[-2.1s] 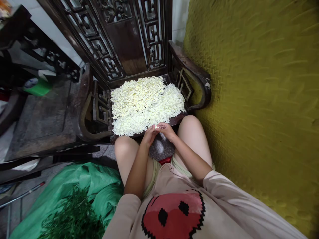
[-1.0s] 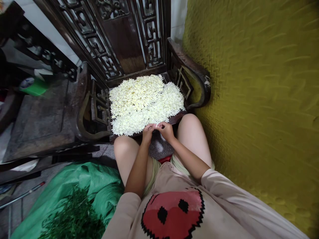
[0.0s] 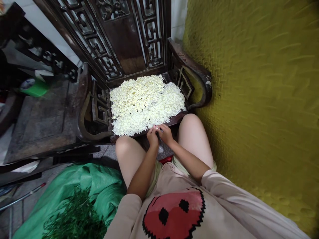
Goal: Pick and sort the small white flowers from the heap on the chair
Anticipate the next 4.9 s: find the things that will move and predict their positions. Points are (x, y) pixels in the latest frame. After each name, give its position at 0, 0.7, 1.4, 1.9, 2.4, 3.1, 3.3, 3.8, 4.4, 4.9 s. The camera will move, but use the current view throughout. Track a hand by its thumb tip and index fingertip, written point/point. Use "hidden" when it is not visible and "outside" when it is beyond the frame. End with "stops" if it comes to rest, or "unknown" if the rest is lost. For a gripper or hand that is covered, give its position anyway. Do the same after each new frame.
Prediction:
small white flower: (157, 127) (155, 131) (153, 133) (154, 130) (156, 128) stops

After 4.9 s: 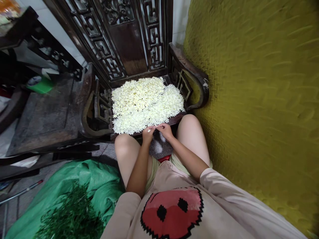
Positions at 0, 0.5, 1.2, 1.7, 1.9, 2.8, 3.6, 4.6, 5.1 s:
small white flower: (156, 127) (155, 127) (155, 126) (156, 125) (156, 125) (160, 127) (159, 131) (161, 126) (163, 125)

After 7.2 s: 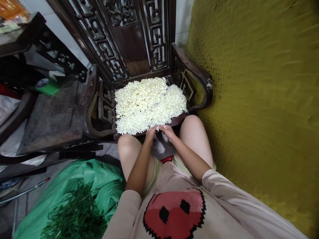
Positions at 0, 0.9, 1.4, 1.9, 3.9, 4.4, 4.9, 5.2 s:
small white flower: (165, 127) (164, 127) (165, 127) (163, 129) (158, 129) (157, 126) stops
left hand: (158, 125)/(156, 129) (156, 125)/(155, 127) (157, 125)/(156, 126) (139, 123)/(138, 123) (157, 126)/(156, 127) (156, 125)/(155, 127) unknown
right hand: (158, 128)/(159, 128) (158, 127)/(158, 128) (159, 126)/(159, 127) (162, 123)/(160, 127) (158, 129)/(157, 128) (157, 130)/(157, 124) (157, 127)/(156, 127) (158, 127)/(157, 126)

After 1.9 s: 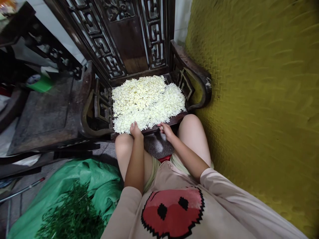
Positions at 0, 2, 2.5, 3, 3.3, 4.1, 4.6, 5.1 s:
small white flower: (161, 128) (156, 128) (155, 126) (154, 126) (155, 125) stops
left hand: (137, 122)/(136, 122) (155, 125)/(154, 126) (154, 124)/(154, 126) unknown
right hand: (161, 122)/(158, 126) (156, 129)/(156, 128) (155, 129)/(156, 123) (155, 126)/(154, 126) stops

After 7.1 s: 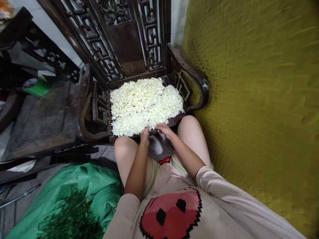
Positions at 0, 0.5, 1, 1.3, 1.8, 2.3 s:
left hand: (149, 124)/(149, 128) (148, 124)/(153, 128) (151, 129)/(157, 134) (149, 128)/(154, 131) (154, 131)/(155, 131) (154, 133)/(156, 133)
right hand: (155, 125)/(156, 125) (161, 121)/(162, 117) (152, 138)/(152, 136) (153, 135)/(154, 136) (157, 132)/(156, 132) (163, 131)/(162, 129)

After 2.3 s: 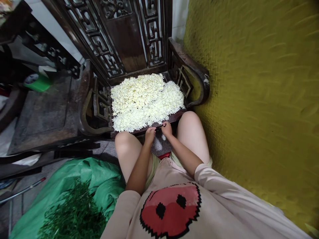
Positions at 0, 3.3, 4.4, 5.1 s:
right hand: (163, 127)/(162, 125) (156, 132)/(157, 132) (159, 136)/(159, 134) (158, 137)/(159, 135)

